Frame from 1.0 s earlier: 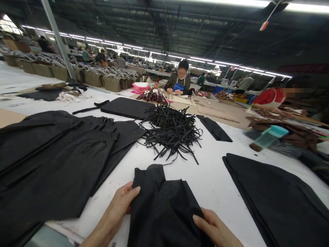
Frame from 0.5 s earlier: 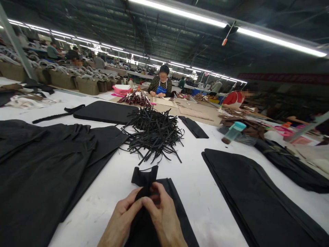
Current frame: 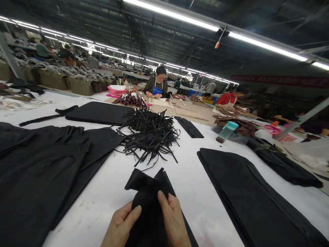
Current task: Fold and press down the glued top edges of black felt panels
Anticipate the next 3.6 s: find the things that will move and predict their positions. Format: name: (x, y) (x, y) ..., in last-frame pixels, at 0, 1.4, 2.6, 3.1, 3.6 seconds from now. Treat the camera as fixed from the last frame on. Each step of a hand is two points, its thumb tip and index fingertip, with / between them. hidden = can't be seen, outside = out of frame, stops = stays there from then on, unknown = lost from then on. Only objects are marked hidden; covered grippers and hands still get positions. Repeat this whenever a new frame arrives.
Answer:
black felt panel with glued slit: (152, 216) (145, 236) (141, 242) (141, 242) hidden
left hand: (143, 205)/(148, 197) (101, 192)/(103, 190) unknown
right hand: (159, 190)/(154, 195) (201, 199)/(200, 204) unknown

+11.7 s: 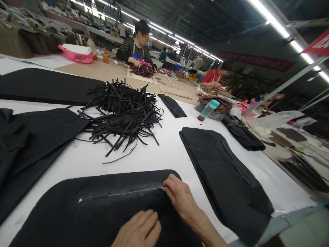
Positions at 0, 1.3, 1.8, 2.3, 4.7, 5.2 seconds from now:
black felt panel with glued slit: (111, 216) (118, 222) stops
thin black fabric strip: hidden hidden hidden (115, 164) (122, 200) (122, 199)
left hand: (155, 235)/(166, 226) (167, 232)/(169, 214) (105, 175)/(116, 173) (98, 155)/(108, 154) unknown
right hand: (167, 186)/(164, 192) (174, 185)/(169, 183) (145, 167)/(138, 166) (127, 164)/(124, 168) (165, 191)/(166, 198) (165, 189)/(168, 197)

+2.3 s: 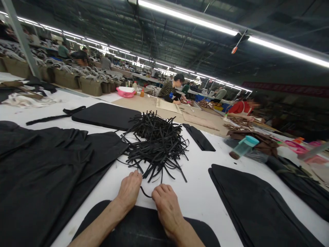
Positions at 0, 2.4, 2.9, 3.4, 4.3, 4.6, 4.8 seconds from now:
thin black fabric strip: (146, 194) (149, 245) (148, 245) (149, 245) (155, 244) stops
right hand: (157, 198)/(155, 202) outside outside outside outside outside outside

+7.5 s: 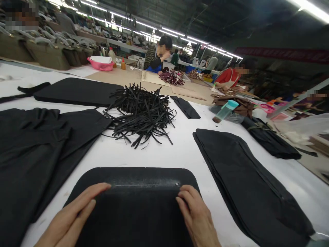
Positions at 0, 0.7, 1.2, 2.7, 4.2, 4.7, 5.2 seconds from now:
thin black fabric strip: hidden (126, 208) (142, 193) (145, 180) (150, 180) (144, 180) (143, 180)
left hand: (96, 200)/(102, 186) (125, 193)/(119, 209) (108, 186)/(99, 193) (103, 180)/(102, 184) (109, 197)/(128, 183) (129, 190)/(149, 179) (130, 188)/(152, 179)
right hand: (179, 198)/(176, 200) (133, 208)/(136, 223) (176, 194)/(180, 202) (177, 178)/(181, 184) (181, 180)/(181, 183) (180, 181)/(174, 181) (162, 192)/(155, 184)

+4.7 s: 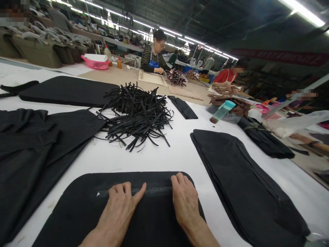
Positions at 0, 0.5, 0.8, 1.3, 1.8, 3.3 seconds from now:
left hand: (122, 198)/(145, 184) (123, 196)/(147, 184) (118, 200)/(140, 185) (118, 199)/(142, 184) (91, 206)/(114, 191) (124, 230)/(144, 215)
right hand: (177, 186)/(171, 186) (158, 198)/(151, 190) (159, 199)/(152, 187) (160, 201)/(146, 185) (179, 199)/(171, 185) (143, 183)/(146, 183)

